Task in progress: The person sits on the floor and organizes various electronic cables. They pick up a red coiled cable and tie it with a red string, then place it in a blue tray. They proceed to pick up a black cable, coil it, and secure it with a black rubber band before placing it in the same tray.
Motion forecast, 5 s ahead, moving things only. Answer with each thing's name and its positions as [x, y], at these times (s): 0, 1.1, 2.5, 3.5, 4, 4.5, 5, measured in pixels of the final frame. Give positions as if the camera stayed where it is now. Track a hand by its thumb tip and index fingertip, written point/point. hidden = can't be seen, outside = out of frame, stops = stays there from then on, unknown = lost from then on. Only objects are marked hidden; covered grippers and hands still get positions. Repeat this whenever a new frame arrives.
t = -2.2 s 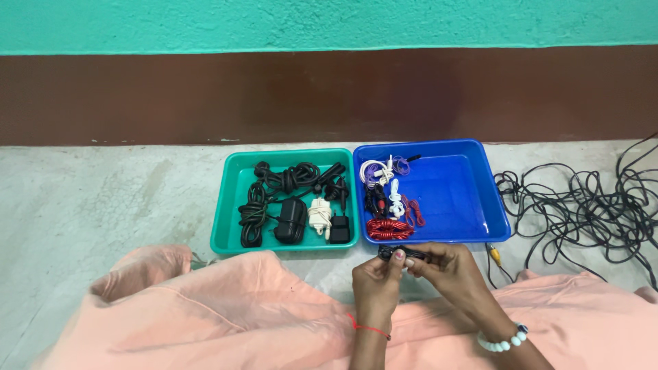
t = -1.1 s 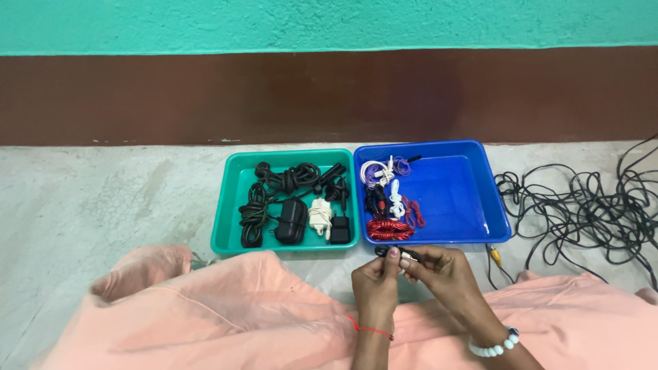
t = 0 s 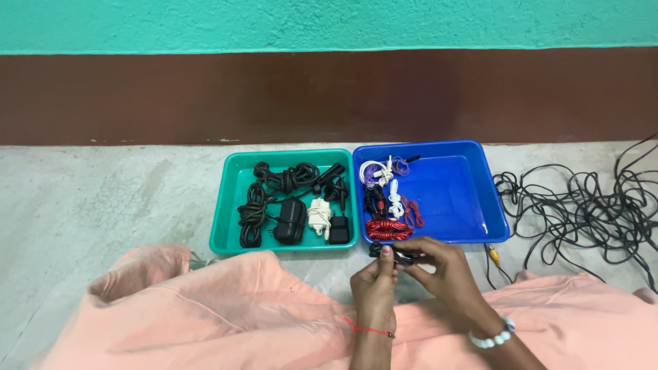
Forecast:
small black cable bundle: [394, 254] [393, 250] [397, 254] [369, 245] [375, 247] [382, 245] [388, 247]
left hand: [387, 249]/[400, 261] [382, 244]/[401, 266] [391, 248]/[405, 260] [363, 247]/[375, 249] [367, 247]/[381, 251] [373, 246]/[385, 249] [382, 246]/[392, 251]
right hand: [403, 267]/[399, 244] [401, 260]/[397, 241] [409, 262]/[405, 247] [398, 264]/[393, 258] [398, 264]/[393, 250] [409, 259]/[406, 250] [412, 256]/[413, 249]

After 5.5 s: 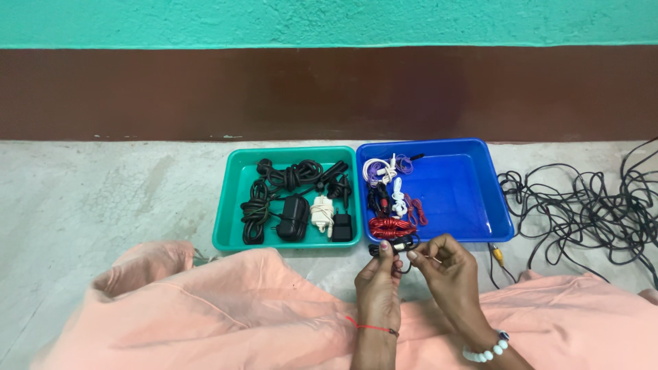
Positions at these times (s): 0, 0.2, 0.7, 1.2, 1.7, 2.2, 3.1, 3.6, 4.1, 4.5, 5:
left hand: [386, 244]/[396, 251] [388, 244]/[400, 253] [385, 243]/[398, 253] [391, 244]/[403, 257] [387, 244]/[401, 251] [389, 242]/[401, 255] [396, 244]/[395, 233] [402, 247]/[400, 236] [393, 245]/[401, 241] [381, 244]/[396, 249] [378, 243]/[393, 252]
right hand: [413, 254]/[426, 255] [415, 253]/[429, 254] [416, 253]/[428, 254] [416, 253]/[428, 248] [411, 257]/[413, 247] [412, 258]/[413, 250] [415, 254]/[413, 245] [419, 253]/[415, 249] [420, 253]/[415, 248] [415, 256]/[407, 250] [410, 255]/[402, 259]

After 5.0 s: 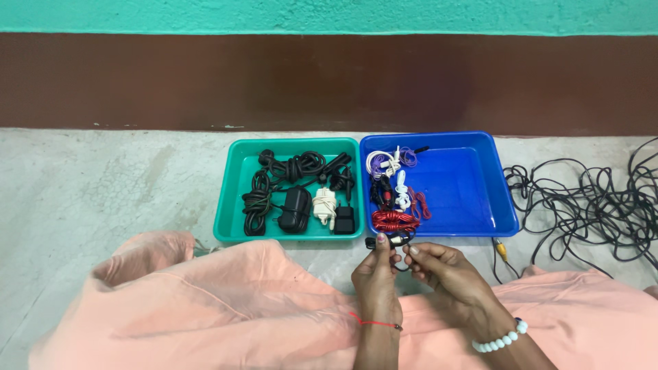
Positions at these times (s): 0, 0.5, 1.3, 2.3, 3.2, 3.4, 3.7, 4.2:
small black cable bundle: [390, 241] [393, 243] [405, 242] [405, 237] [400, 237] [401, 238] [397, 241] [395, 243]
left hand: [382, 238]/[397, 246] [388, 237]/[398, 255] [406, 241]/[402, 262] [405, 240]/[402, 230] [402, 240]/[399, 228] [401, 239]/[399, 228] [398, 241]/[399, 233] [395, 242]/[403, 243]
right hand: [414, 250]/[406, 254] [413, 253]/[414, 249] [420, 253]/[421, 254] [424, 250]/[421, 242] [415, 248]/[423, 229] [416, 247]/[418, 231] [416, 245]/[416, 234] [416, 247]/[414, 239]

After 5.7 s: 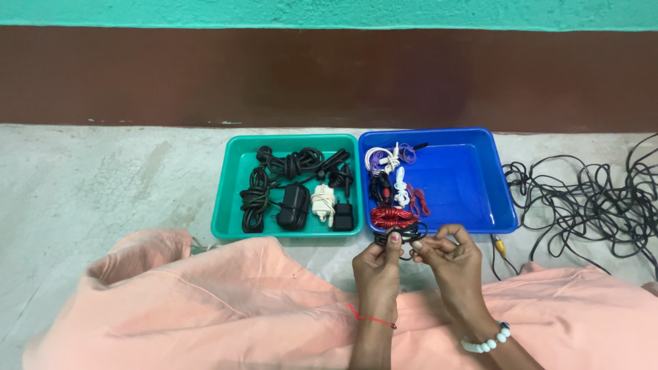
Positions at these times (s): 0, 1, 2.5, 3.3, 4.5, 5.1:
small black cable bundle: [399, 235] [423, 261] [427, 249] [426, 254] [400, 242] [407, 243]
left hand: [396, 236]/[404, 248] [424, 256]/[419, 270] [443, 267]/[438, 256] [430, 273]/[418, 264] [411, 239]/[400, 227] [416, 242]/[405, 225]
right hand: [420, 244]/[433, 238] [428, 238]/[422, 235] [429, 224]/[422, 227] [425, 230]/[420, 233] [426, 238]/[423, 231] [426, 239]/[420, 235]

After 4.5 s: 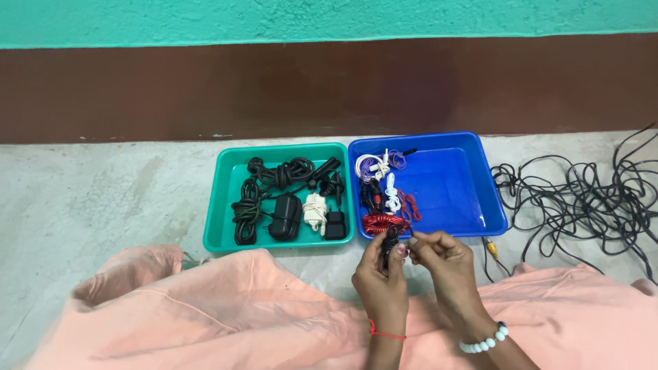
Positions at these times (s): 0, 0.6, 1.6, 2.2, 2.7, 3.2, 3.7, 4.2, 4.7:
small black cable bundle: [390, 248] [397, 249] [414, 258] [417, 269] [402, 253] [410, 258] [438, 210] [437, 220] [429, 195]
left hand: [400, 245]/[389, 233] [405, 248]/[394, 231] [422, 260]/[410, 248] [426, 263]/[418, 256] [413, 257]/[386, 234] [402, 254]/[380, 242] [404, 256]/[399, 249] [409, 258]/[405, 252] [413, 257]/[409, 253]
right hand: [416, 243]/[412, 236] [415, 244]/[410, 240] [413, 244]/[407, 243] [419, 239]/[414, 243] [428, 246]/[419, 238] [419, 266]/[411, 247] [438, 220]/[445, 203] [440, 230]/[435, 213] [427, 200]/[438, 189]

